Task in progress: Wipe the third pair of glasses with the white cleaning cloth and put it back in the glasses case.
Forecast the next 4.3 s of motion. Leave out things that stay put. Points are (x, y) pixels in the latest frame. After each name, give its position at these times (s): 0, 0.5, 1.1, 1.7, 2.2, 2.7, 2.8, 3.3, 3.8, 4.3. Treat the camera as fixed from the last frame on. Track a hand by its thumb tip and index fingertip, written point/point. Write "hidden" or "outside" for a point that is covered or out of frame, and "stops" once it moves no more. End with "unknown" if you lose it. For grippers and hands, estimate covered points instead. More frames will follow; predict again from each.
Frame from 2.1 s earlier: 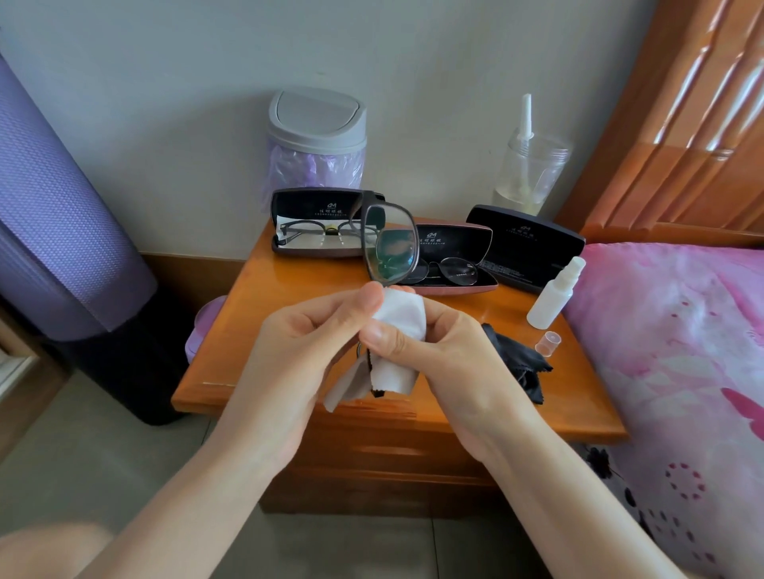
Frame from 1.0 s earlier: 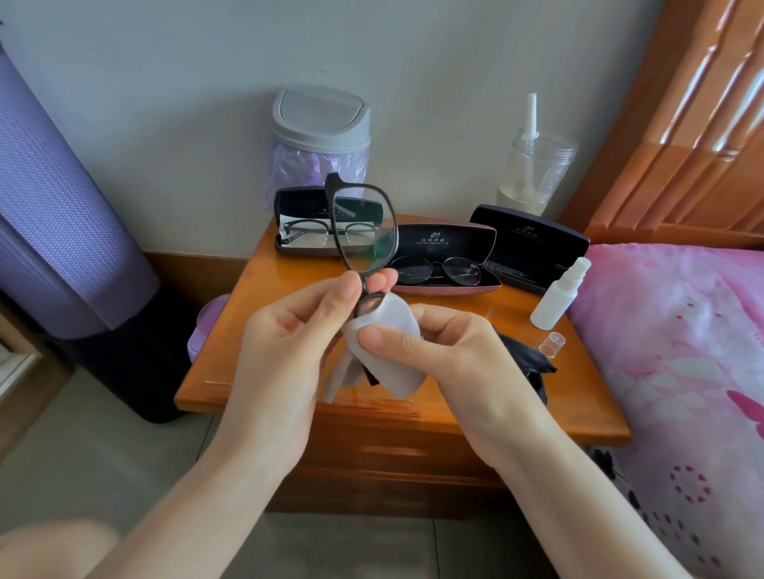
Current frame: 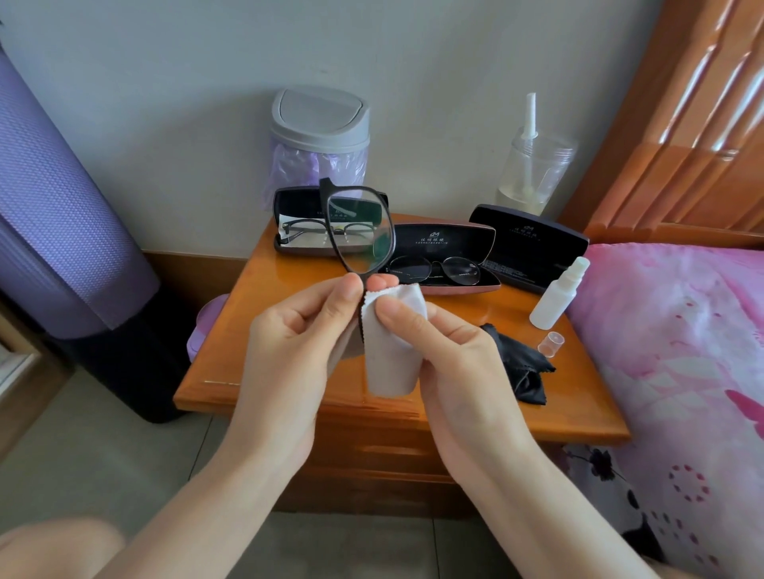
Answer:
black full-rim rectangular glasses: (364, 272) (315, 262) (329, 270) (327, 266) (366, 284) (384, 307) (386, 311) (401, 320) stops
white cleaning cloth: (390, 339) (374, 342) (356, 357) (373, 343) (384, 345) (447, 288) (447, 291) (436, 311) (431, 312) (403, 294)
left hand: (353, 281)/(388, 276) (296, 264)/(334, 251) (316, 275)/(354, 266) (313, 270)/(354, 267) (351, 285)/(380, 289) (371, 297)/(403, 313) (375, 301)/(406, 316) (399, 313)/(419, 325) (394, 314)/(417, 302) (393, 311)/(391, 286)
right hand: (386, 306)/(361, 310) (369, 318)/(343, 327) (358, 322)/(332, 328) (380, 318)/(357, 321) (403, 302)/(369, 323) (469, 257)/(426, 267) (466, 258)/(422, 271) (433, 292)/(410, 266) (433, 289)/(413, 254) (417, 298)/(392, 285)

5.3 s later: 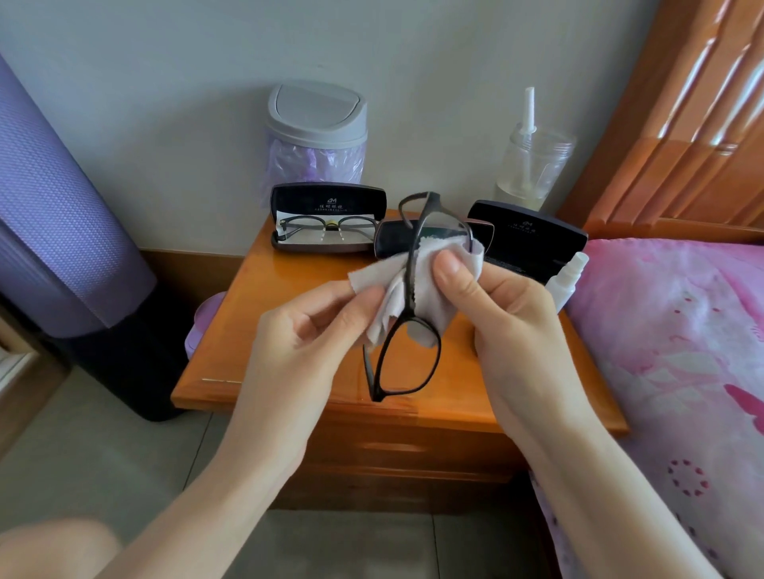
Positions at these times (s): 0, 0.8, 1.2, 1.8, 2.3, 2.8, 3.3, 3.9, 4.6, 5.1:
black full-rim rectangular glasses: (412, 306) (416, 321) (407, 314) (405, 317) (399, 306) (402, 304) (413, 302) (407, 303) (419, 324) (403, 312)
white cleaning cloth: (420, 285) (425, 294) (413, 289) (416, 298) (416, 296) (414, 302) (428, 289) (408, 292) (444, 270) (414, 298)
left hand: (385, 287)/(410, 289) (411, 320)/(425, 284) (397, 310)/(403, 269) (401, 311)/(412, 271) (388, 299)/(400, 268) (396, 306)/(405, 271) (367, 282)/(371, 273) (398, 308)/(417, 293) (430, 327)/(449, 324) (405, 314)/(425, 301)
right hand: (448, 257)/(405, 277) (414, 292)/(404, 274) (414, 278)/(391, 269) (414, 287)/(392, 278) (406, 303)/(404, 300) (405, 314)/(397, 301) (435, 264)/(411, 281) (415, 291)/(391, 273) (463, 242)/(425, 244) (411, 284)/(391, 277)

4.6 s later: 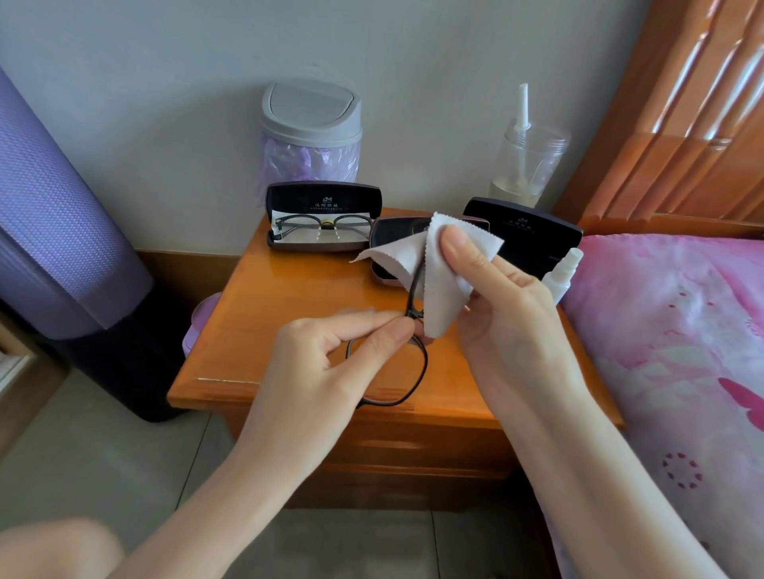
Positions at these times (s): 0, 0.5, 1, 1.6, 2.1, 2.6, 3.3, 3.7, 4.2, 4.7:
black full-rim rectangular glasses: (412, 320) (396, 308) (407, 317) (378, 293) (391, 302) (378, 294) (399, 305) (389, 301) (394, 304) (402, 314)
white cleaning cloth: (437, 266) (407, 295) (438, 265) (403, 294) (427, 273) (404, 295) (422, 281) (411, 289) (406, 293) (429, 265)
left hand: (422, 323)/(441, 320) (397, 310)/(417, 297) (407, 316)/(429, 313) (367, 296)/(390, 284) (382, 302)/(404, 303) (365, 296)/(388, 289) (389, 312)/(405, 290) (379, 311)/(393, 290) (383, 312)/(399, 287) (398, 319)/(411, 300)
right hand: (455, 238)/(418, 241) (404, 280)/(384, 274) (462, 243)/(424, 257) (414, 284)/(383, 282) (448, 256)/(416, 262) (410, 282)/(385, 277) (439, 256)/(407, 270) (414, 272)/(395, 267) (400, 286)/(384, 275) (441, 234)/(410, 244)

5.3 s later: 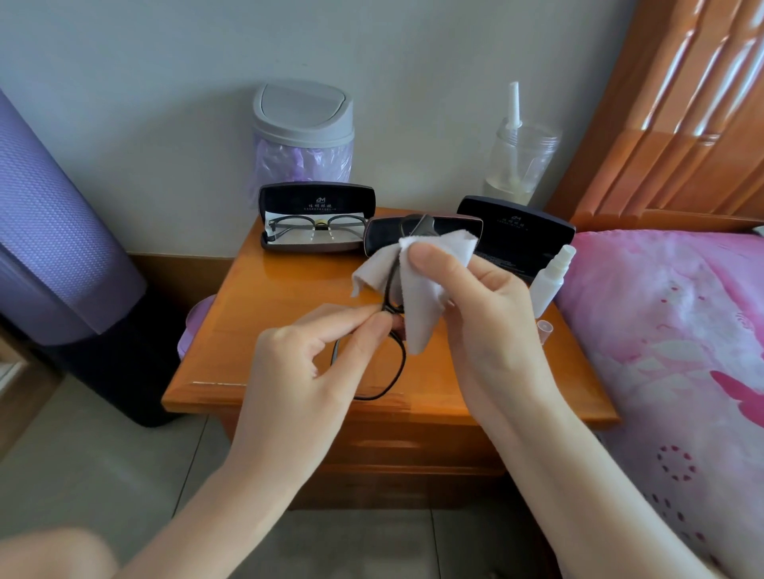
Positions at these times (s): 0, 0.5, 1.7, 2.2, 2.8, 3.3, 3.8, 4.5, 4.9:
black full-rim rectangular glasses: (394, 314) (386, 305) (382, 302) (382, 300) (390, 312) (387, 312) (370, 294) (391, 312) (377, 298)
white cleaning cloth: (417, 278) (423, 272) (402, 300) (435, 298) (409, 290) (424, 276) (389, 308) (422, 269) (392, 301)
left hand: (388, 317)/(404, 303) (380, 308)/(391, 295) (371, 306)/(384, 286) (367, 298)/(386, 295) (386, 321)/(400, 302) (377, 312)/(389, 294) (358, 298)/(370, 280) (388, 315)/(405, 297) (362, 303)/(377, 281)
right hand: (414, 257)/(399, 266) (446, 250)/(415, 276) (390, 300)/(381, 293) (426, 300)/(413, 297) (417, 266)/(395, 271) (455, 256)/(419, 279) (395, 295)/(367, 294) (434, 251)/(402, 249) (381, 296)/(371, 287)

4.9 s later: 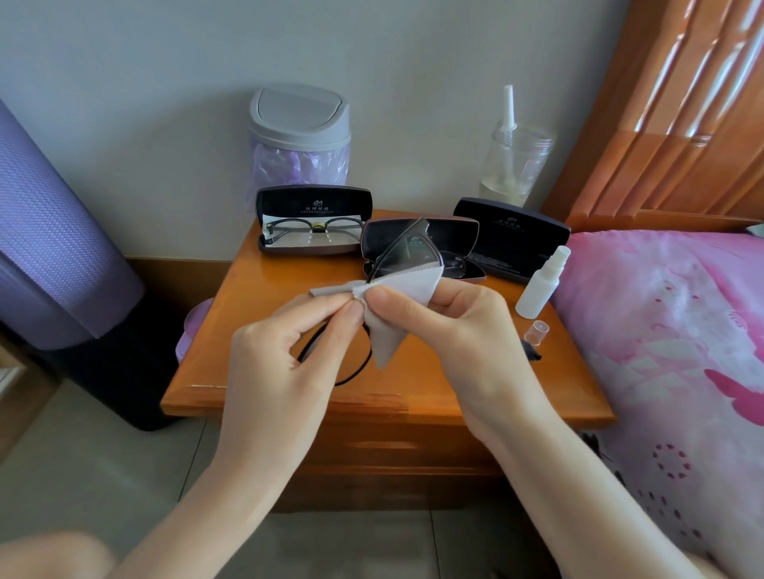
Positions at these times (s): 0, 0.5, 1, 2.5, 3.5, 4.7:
black full-rim rectangular glasses: (374, 301) (373, 298) (379, 307) (349, 274) (364, 296) (400, 249)
white cleaning cloth: (388, 303) (426, 299) (396, 294) (409, 309) (426, 344) (426, 344)
left hand: (359, 306)/(374, 284) (359, 296)/(376, 295) (372, 313)/(386, 293) (328, 269)/(349, 284) (346, 288)/(361, 292) (289, 243)/(310, 229)
right hand: (377, 298)/(368, 290) (409, 301)/(400, 295) (397, 272)/(384, 276) (412, 285)/(404, 291) (446, 264)/(428, 249) (508, 227)/(476, 222)

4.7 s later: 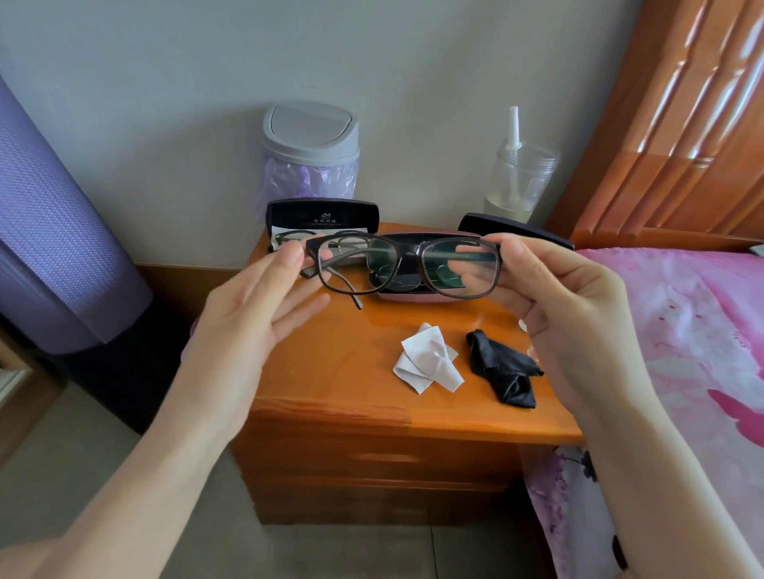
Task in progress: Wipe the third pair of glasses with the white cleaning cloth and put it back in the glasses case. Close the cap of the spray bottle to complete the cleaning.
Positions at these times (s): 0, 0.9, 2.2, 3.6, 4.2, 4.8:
black full-rim rectangular glasses: (406, 264) (452, 287) (509, 268) stops
small clear bottle cap: (544, 347) (544, 347) (544, 347) (627, 259) (553, 275) (548, 281)
left hand: (301, 258)/(320, 243) (366, 266)/(400, 262) (445, 323)/(454, 305) (554, 308)/(541, 268) (541, 313)/(534, 290) (539, 312)/(533, 290)
right hand: (512, 247)/(481, 240) (544, 263)/(519, 262) (560, 271)/(545, 264) (616, 263)/(618, 246) (554, 275)/(544, 259) (554, 275)/(543, 260)

